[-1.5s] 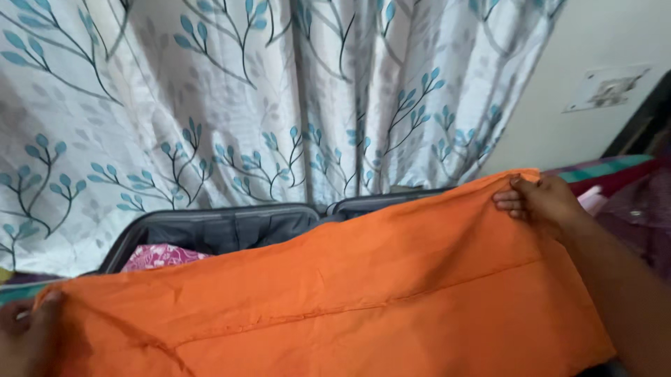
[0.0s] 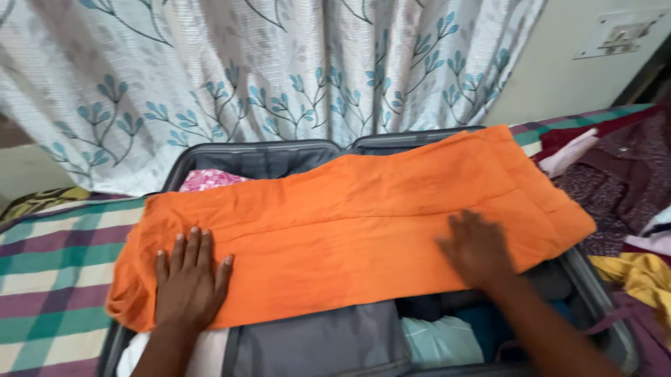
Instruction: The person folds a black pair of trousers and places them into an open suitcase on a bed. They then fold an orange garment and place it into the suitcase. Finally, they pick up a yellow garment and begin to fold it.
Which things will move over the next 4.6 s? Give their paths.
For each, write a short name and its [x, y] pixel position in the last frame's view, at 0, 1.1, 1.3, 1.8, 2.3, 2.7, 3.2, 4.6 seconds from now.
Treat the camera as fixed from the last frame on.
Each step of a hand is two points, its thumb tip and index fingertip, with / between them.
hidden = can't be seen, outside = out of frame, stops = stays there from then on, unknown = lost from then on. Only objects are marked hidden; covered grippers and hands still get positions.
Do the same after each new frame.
orange garment: [346, 230] [356, 228] [359, 226] [353, 229] [382, 228] [442, 201] [441, 210] [435, 212]
left hand: [229, 262]/[205, 231] [114, 311]/[88, 296] [113, 316]/[99, 308] [80, 316]/[89, 320] [180, 216]/[186, 212] [460, 162]/[441, 147] [541, 237]/[535, 206] [387, 244]/[373, 246]
right hand: [442, 245]/[454, 220] [439, 292]/[444, 268] [440, 293]/[444, 269] [435, 293]/[439, 269] [405, 283]/[410, 261] [460, 238]/[449, 232] [531, 219]/[515, 215] [527, 207]/[541, 206]

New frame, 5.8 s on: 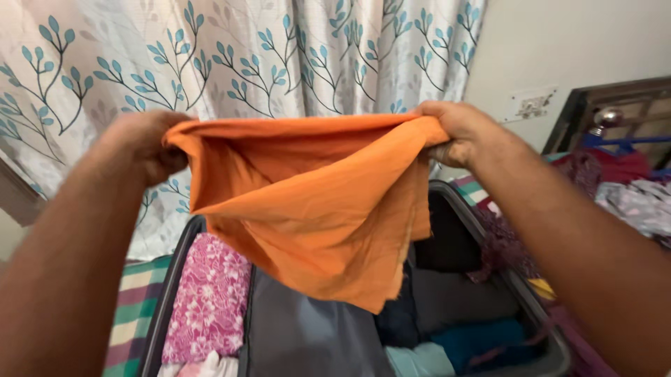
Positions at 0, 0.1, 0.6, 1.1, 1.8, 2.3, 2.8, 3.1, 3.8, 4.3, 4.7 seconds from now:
orange garment: [315, 199] [307, 175] [297, 294] [296, 299] [309, 324] [312, 314] [321, 315] [315, 318] [309, 315] [313, 330] [306, 325]
left hand: [194, 116]/[198, 124] [173, 89]/[178, 100] [198, 318]/[179, 305] [203, 340]/[201, 352] outside [250, 299]/[241, 281] [234, 294]/[226, 275] [234, 305]/[209, 288] [215, 298]/[210, 293] [227, 293]/[223, 292] [208, 274]/[212, 272]
right hand: [417, 109]/[404, 118] [413, 89]/[403, 97] [387, 284]/[400, 272] [403, 330]/[399, 329] [430, 350]/[439, 329] [365, 306]/[363, 302] [372, 264]/[370, 264] [380, 297]/[377, 297] [386, 316]/[380, 315] stops

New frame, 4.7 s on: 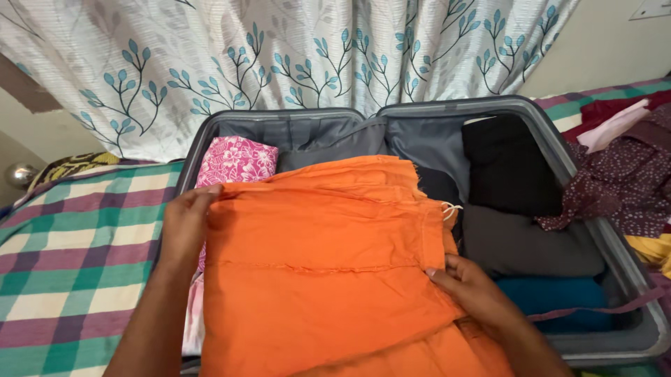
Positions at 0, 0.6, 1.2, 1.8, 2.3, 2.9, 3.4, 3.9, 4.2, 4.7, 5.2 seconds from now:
orange garment: [330, 267] [341, 264] [339, 264] [344, 266] [337, 269] [340, 271] [322, 266] [330, 272] [321, 286] [309, 279] [309, 281]
left hand: [213, 193]/[219, 190] [260, 217]/[241, 185] [284, 238]/[256, 206] [220, 201]/[215, 198] [194, 189]/[212, 198] [204, 195]/[201, 221] [184, 181]/[189, 197] [209, 265]/[203, 243] outside/[201, 322] outside/[242, 335] outside/[229, 354]
right hand: [428, 271]/[419, 267] [432, 259]/[445, 242] [370, 278]/[385, 236] [233, 357]/[235, 341] outside/[245, 374] outside/[258, 365] [291, 359]/[294, 334] [409, 311]/[391, 287] [474, 374]/[451, 319] [464, 350]/[425, 320] [462, 333]/[426, 311]

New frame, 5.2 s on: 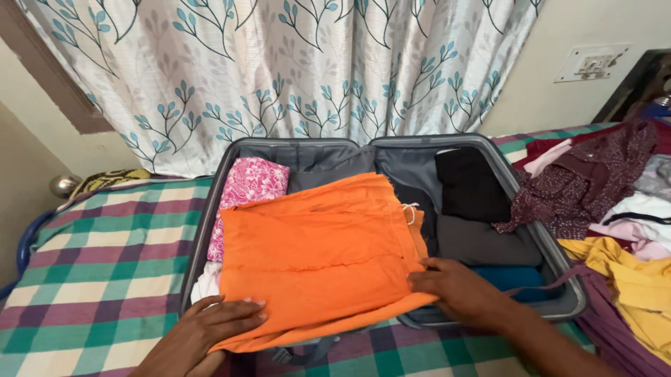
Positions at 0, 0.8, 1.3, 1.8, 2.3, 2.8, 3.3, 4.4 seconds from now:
orange garment: [320, 262] [327, 249] [318, 254] [326, 249] [324, 251] [324, 247] [317, 253] [319, 255]
left hand: [221, 360]/[256, 319] [212, 250]/[214, 252] [228, 235]/[216, 241] [294, 264]/[282, 233] [269, 249]/[240, 223] [280, 261]/[270, 233] [236, 239]/[228, 227] [235, 226]/[233, 229]
right hand: [435, 300]/[409, 286] [392, 182]/[390, 171] [360, 233]/[375, 208] [308, 252]/[317, 223] [355, 222]/[372, 200] [328, 244]/[343, 215] [373, 231]/[392, 211] [374, 232]/[394, 214]

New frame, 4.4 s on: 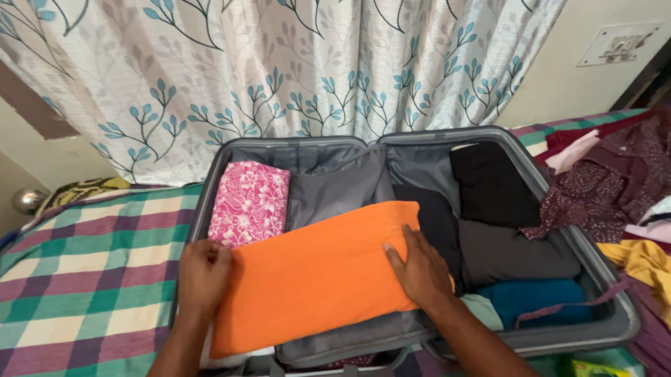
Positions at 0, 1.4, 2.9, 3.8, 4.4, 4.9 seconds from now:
orange garment: [325, 278] [344, 274] outside [375, 283] [379, 284] [371, 279]
left hand: [226, 247]/[224, 250] [346, 230]/[326, 246] [442, 199]/[400, 130] [344, 259]/[347, 252] [361, 279]/[356, 237] [359, 270]/[333, 242]
right hand: [387, 248]/[408, 225] [354, 318]/[352, 327] outside [413, 271]/[417, 249] [398, 285]/[400, 253] [384, 289]/[394, 257]

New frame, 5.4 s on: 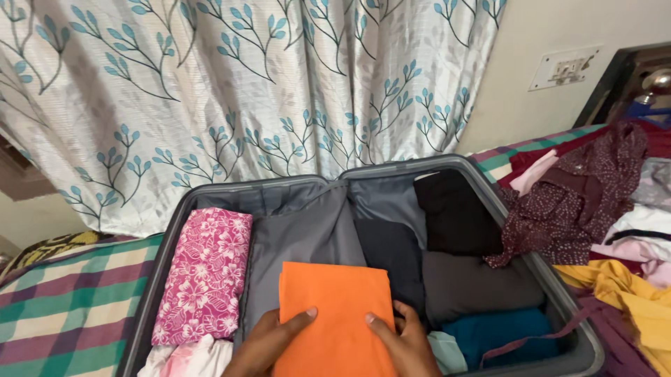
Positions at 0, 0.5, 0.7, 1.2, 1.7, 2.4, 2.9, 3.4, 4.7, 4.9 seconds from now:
orange garment: [335, 319] [347, 312] [349, 315] [362, 309] [355, 321] [288, 318] [248, 297] [187, 305] [210, 301] [209, 295]
grey fabric suitcase divider flap: [302, 239] [302, 239] [302, 239] [302, 239] [302, 239] [302, 239] [302, 239] [302, 239] [309, 298] [311, 296]
left hand: [310, 313]/[314, 312] [319, 315]/[325, 294] [318, 307]/[327, 291] [324, 337]/[324, 275] [301, 330]/[311, 290] [232, 297]/[247, 275] [228, 287]/[231, 282] [169, 287]/[170, 284] [191, 290]/[187, 277] [191, 289]/[188, 278]
right hand: [369, 314]/[391, 302] [388, 305]/[385, 293] [389, 314]/[378, 308] [399, 300]/[412, 265] [382, 339]/[384, 281] [342, 348]/[339, 317] [301, 344]/[305, 323] outside outside/[272, 360] [281, 337]/[286, 325]

